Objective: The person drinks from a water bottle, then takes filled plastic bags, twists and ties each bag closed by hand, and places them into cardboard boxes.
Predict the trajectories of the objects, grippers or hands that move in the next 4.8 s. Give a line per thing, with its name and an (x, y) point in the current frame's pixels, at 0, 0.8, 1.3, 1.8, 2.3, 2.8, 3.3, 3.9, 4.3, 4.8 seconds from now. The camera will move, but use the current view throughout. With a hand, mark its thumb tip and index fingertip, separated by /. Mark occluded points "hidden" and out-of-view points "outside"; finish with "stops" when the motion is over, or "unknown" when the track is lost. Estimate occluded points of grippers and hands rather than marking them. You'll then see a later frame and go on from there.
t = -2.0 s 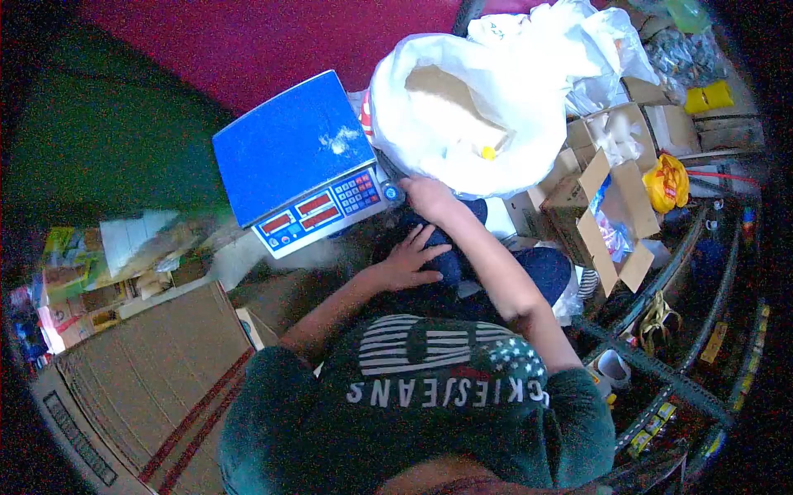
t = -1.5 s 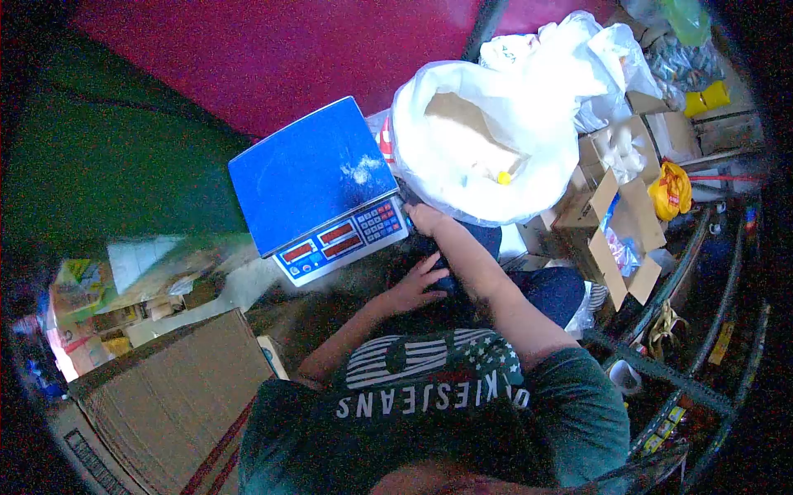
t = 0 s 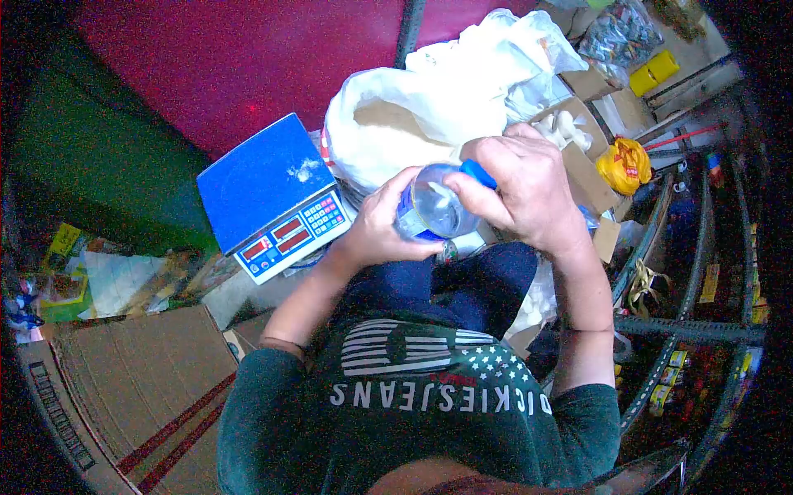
clear water bottle with blue label: (430, 205) (410, 272) (426, 282) (442, 253) (446, 223) (441, 201) (395, 257) (376, 251) (386, 243) (397, 245)
blue bottle cap: (478, 176) (487, 281) (527, 205) (500, 228) (500, 225) (501, 222) (501, 219) (413, 237) (423, 221) (438, 231)
left hand: (439, 248)/(423, 167) (390, 329)/(439, 224) (425, 276)/(450, 212) (433, 225)/(480, 219) (479, 179)/(491, 444) unknown
right hand: (447, 191)/(484, 176) (517, 319)/(503, 311) (536, 227)/(532, 200) (508, 239)/(507, 220) (495, 237)/(495, 216) (491, 236)/(491, 215) (502, 240)/(507, 205) (421, 246)/(407, 224) (422, 227)/(423, 208) (429, 240)/(426, 213)

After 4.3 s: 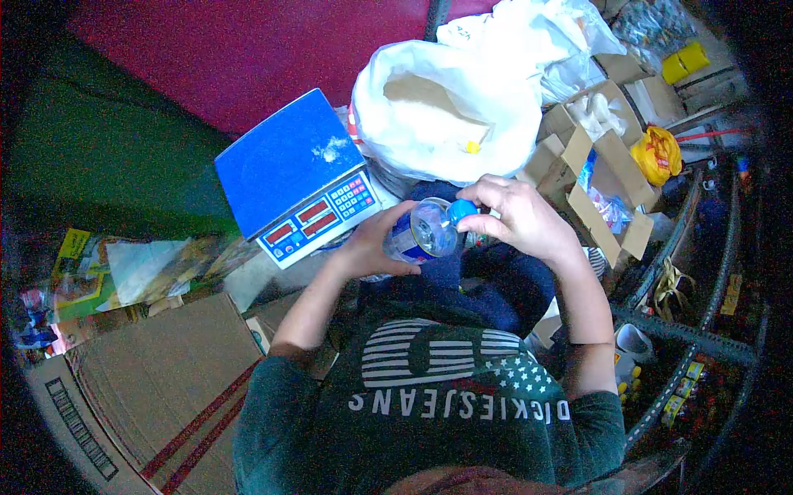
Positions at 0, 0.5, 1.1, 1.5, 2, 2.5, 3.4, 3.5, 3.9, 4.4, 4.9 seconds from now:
clear water bottle with blue label: (421, 233) (432, 236) (452, 238) (435, 226) (400, 200) (395, 198) (384, 192) (385, 194) (385, 194) hidden hidden
blue bottle cap: (463, 213) (477, 223) (521, 227) (496, 214) (430, 183) (410, 186) (384, 191) (384, 191) (384, 191) hidden hidden
left hand: (415, 273)/(410, 205) (423, 270)/(425, 207) (457, 269)/(461, 208) (448, 252)/(439, 199) (438, 279)/(430, 228) (435, 280)/(437, 238) (428, 277)/(429, 226) (429, 277)/(432, 224) (435, 269)/(439, 214) (462, 232)/(472, 196) (452, 227)/(460, 191)
right hand: (467, 225)/(467, 203) (472, 238)/(470, 206) (512, 211)/(511, 202) (468, 223)/(484, 204) (411, 187)/(426, 173) (403, 192)/(395, 183) (386, 190)/(379, 170) (397, 200)/(392, 182) (494, 242)/(499, 227) (529, 285)/(543, 266) (542, 307)/(553, 302)

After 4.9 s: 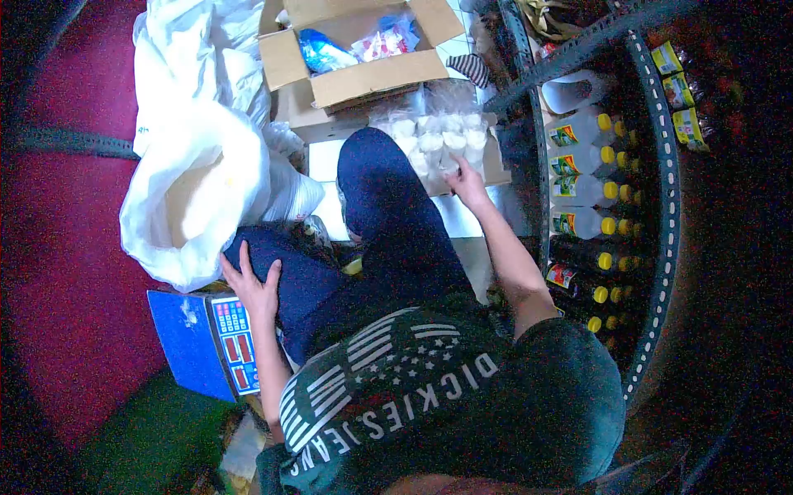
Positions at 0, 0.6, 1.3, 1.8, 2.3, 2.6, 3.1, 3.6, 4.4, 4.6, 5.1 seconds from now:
small clear bag of white granules: (452, 146) (452, 146) (303, 220) (211, 359) (222, 298) (233, 292) (212, 317) (206, 338) (199, 360) (208, 347) (215, 336)
left hand: (275, 263)/(243, 243) (274, 260)/(243, 240) (305, 262)/(260, 178) (206, 319)/(221, 302) (132, 302)/(167, 310) (142, 282)/(175, 295) (116, 333)/(151, 336) (181, 311)/(193, 309) (211, 332)/(183, 298) (220, 312)/(206, 286) (216, 280)/(205, 263)
right hand: (443, 181)/(451, 161) (426, 164)/(428, 164) (339, 186)/(323, 177) (170, 318)/(163, 314) (254, 194)/(208, 218) (273, 201)/(225, 220) (259, 205)/(212, 235) (230, 242)/(230, 222) (163, 362)/(158, 356) (169, 349)/(167, 331) (169, 334)/(165, 320)

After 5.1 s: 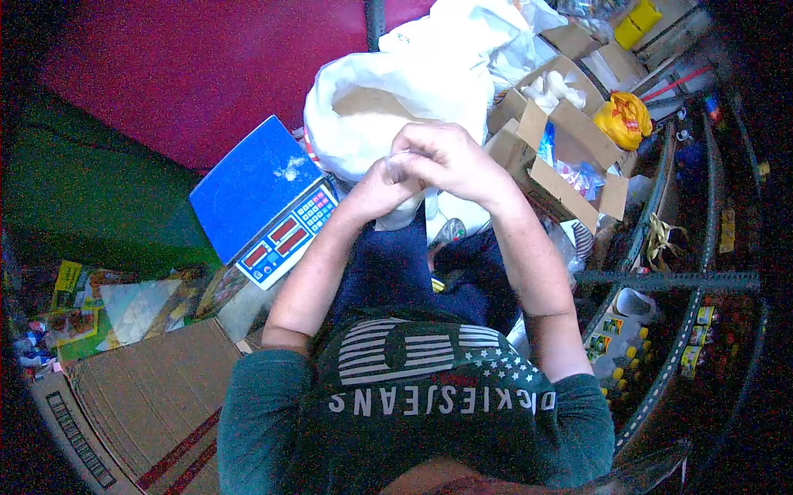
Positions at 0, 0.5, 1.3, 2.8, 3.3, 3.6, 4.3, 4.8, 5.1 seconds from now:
small clear bag of white granules: (396, 210) (397, 207) (394, 199) (395, 155) (443, 191) (416, 179) (413, 188) (421, 181) (416, 190)
left hand: (426, 184)/(428, 166) (409, 184)/(415, 183) (400, 184)/(408, 185) (324, 96)/(341, 101) (449, 167)/(447, 168) (397, 134)/(406, 143) (437, 155)/(438, 138) (418, 147)/(432, 153) (370, 138)/(386, 141)
right hand: (400, 164)/(399, 153) (432, 152)/(424, 150) (451, 152)/(450, 150) (415, 223)/(456, 161) (454, 154)/(425, 141) (453, 147)/(425, 145) (425, 119)/(419, 120) (465, 115)/(449, 100) (452, 160)/(399, 166)

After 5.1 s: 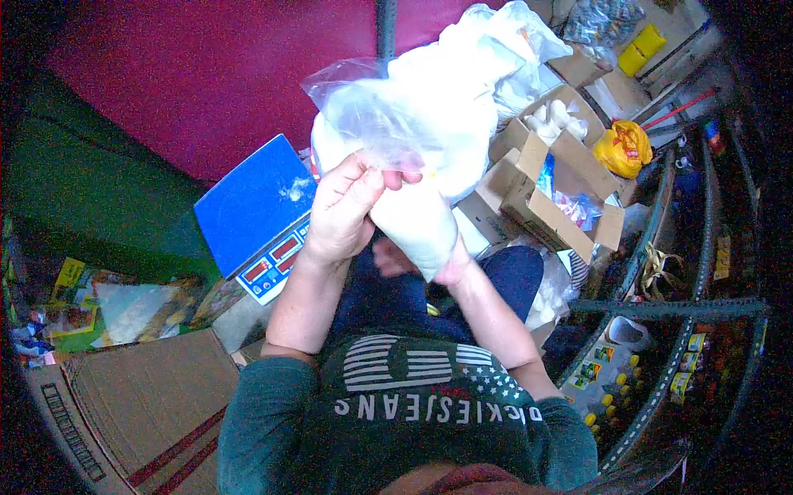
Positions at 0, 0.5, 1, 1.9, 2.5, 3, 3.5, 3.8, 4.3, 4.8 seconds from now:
small clear bag of white granules: (415, 223) (408, 221) (412, 246) (403, 226) (523, 282) (403, 224) (403, 219) (407, 216) (416, 223) (419, 227)
left hand: (375, 177)/(390, 179) (357, 163)/(371, 174) (411, 234)/(413, 224) (406, 231)/(405, 221) (493, 210)/(499, 198) (401, 217)/(403, 209) (393, 211)/(400, 204) (399, 215)/(401, 208) (412, 224)/(414, 223) (417, 224)/(420, 226)
right hand: (452, 193)/(401, 197) (442, 271)/(442, 195) (443, 223)/(409, 258) (456, 250)/(459, 244) (469, 187)/(474, 160) (413, 215)/(413, 215) (404, 226)/(407, 211) (411, 223)/(413, 217) (420, 224)/(426, 217) (419, 238)/(433, 222)

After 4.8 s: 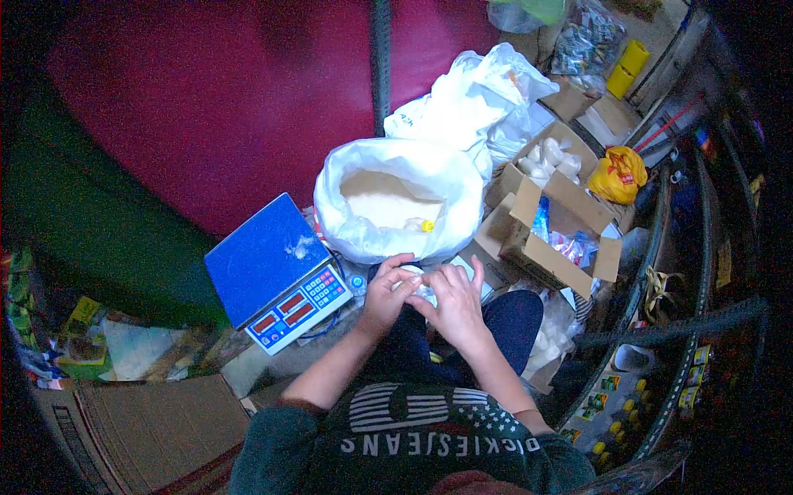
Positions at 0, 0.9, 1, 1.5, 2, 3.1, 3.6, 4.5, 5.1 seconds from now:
small clear bag of white granules: (415, 285) (410, 288) (418, 293) (442, 292) (525, 189) hidden hidden hidden hidden
small clear bag of white granules: hidden hidden hidden hidden hidden hidden (558, 349) (604, 345) (559, 312)
left hand: (414, 281)/(417, 282) (410, 280)/(410, 276) (415, 287)/(414, 283) (430, 299)/(429, 294) (456, 253)/(457, 229) (432, 276)/(437, 272) (435, 289)/(435, 286) (484, 308)/(488, 294) (579, 274)/(578, 270)
right hand: (415, 295)/(427, 280) (416, 286)/(418, 305) (421, 284)/(420, 302) (452, 286)/(451, 311) (556, 165)/(552, 181) (648, 271)/(644, 265) (551, 357)/(564, 357) (619, 345)/(615, 345) (589, 298)/(590, 288)

